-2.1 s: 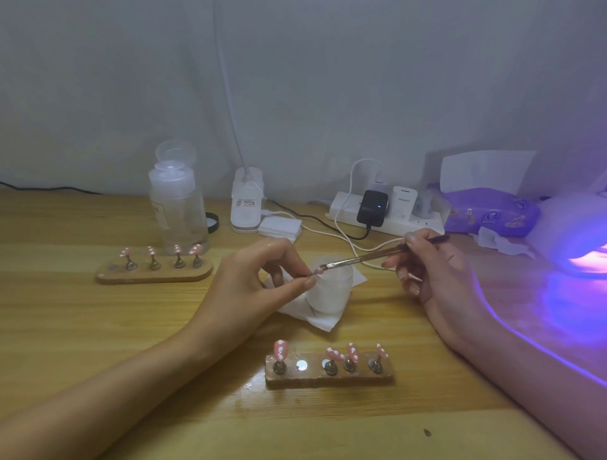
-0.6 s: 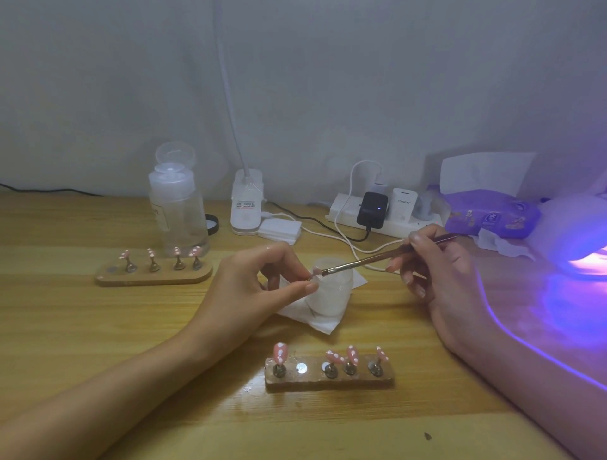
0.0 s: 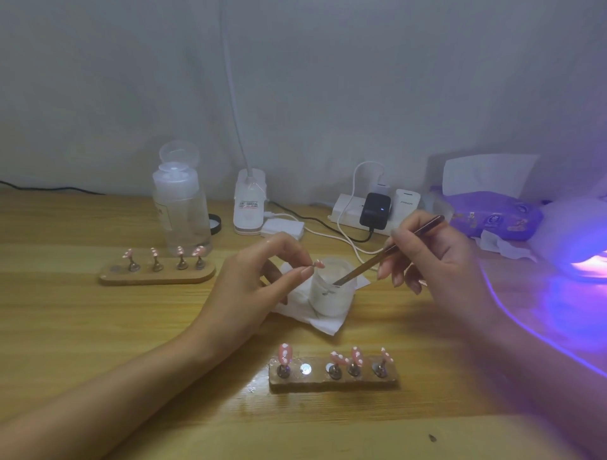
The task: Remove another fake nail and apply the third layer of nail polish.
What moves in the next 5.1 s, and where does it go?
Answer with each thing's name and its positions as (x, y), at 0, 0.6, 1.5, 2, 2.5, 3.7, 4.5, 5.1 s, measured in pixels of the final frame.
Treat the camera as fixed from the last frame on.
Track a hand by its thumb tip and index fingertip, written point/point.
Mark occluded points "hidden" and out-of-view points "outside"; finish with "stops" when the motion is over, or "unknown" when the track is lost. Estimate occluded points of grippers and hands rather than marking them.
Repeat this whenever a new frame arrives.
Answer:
thin brown nail brush: (389, 250) (393, 249) (384, 253) (388, 251) (388, 252) (388, 256) (388, 257) (420, 250)
pink fake nail with white dots on a metal holder: (316, 265) (318, 272) stops
left hand: (313, 269)/(310, 268) (311, 275)/(311, 271) (310, 279)/(309, 277) (312, 280)/(310, 278) (310, 279)/(309, 279) (318, 284)/(308, 283) (316, 286)/(307, 283) (313, 284)/(308, 284)
right hand: (396, 226)/(395, 246) (428, 227)/(416, 243) (414, 231)/(404, 246) (419, 229)/(410, 244) (417, 232)/(408, 246) (410, 230)/(410, 249) (409, 231)/(406, 248) (440, 231)/(443, 244)

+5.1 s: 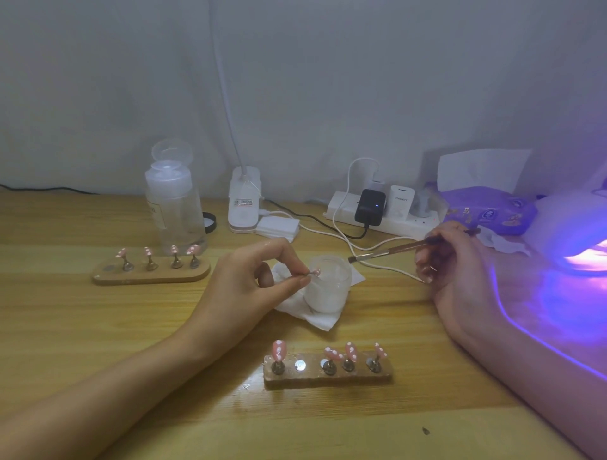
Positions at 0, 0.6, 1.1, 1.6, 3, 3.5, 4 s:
thin brown nail brush: (414, 246) (423, 241) (379, 251) (378, 253) (384, 252) (393, 247) (397, 249)
pink fake nail with white dots on a metal holder: (313, 273) (314, 274) (314, 272) (313, 273) (311, 271) (314, 271) (283, 202)
left hand: (308, 281)/(302, 281) (308, 281)/(303, 280) (307, 281)/(303, 279) (307, 281)/(302, 281) (308, 281)/(302, 280) (309, 281)/(303, 280) (289, 216)/(285, 211)
right hand: (434, 227)/(436, 239) (442, 228)/(448, 223) (408, 228)/(410, 246) (403, 228)/(411, 248) (411, 225)/(416, 248) (418, 224)/(425, 245) (422, 226)/(427, 243)

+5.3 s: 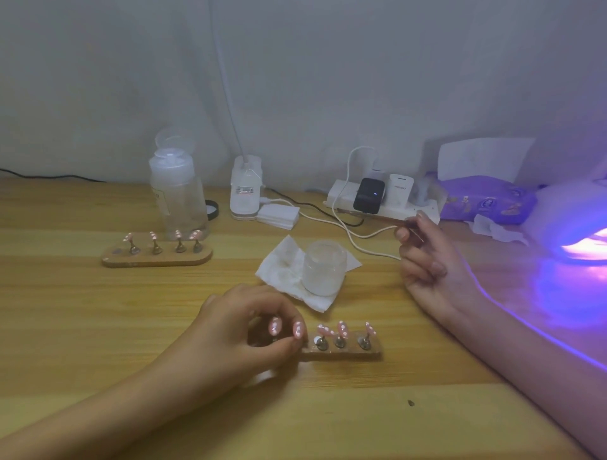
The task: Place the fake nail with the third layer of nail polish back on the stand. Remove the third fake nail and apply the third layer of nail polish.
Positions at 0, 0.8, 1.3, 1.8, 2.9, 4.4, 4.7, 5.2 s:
thin brown nail brush: (414, 231) (407, 223) (387, 226) (374, 228) (373, 236) stops
pink fake nail with white dots on a metal holder: (323, 337) (320, 334) (317, 342) (319, 225) (302, 244) (308, 251) stops
left hand: (303, 342)/(308, 331) (326, 346)/(322, 329) (324, 335)/(314, 336) (318, 230)/(316, 230) (295, 250)/(298, 247) (300, 257)/(298, 256) stops
right hand: (414, 213)/(408, 223) (410, 214)/(405, 224) (404, 197)/(415, 213) (374, 202)/(384, 220) (376, 214)/(377, 233) (399, 213)/(399, 229) stops

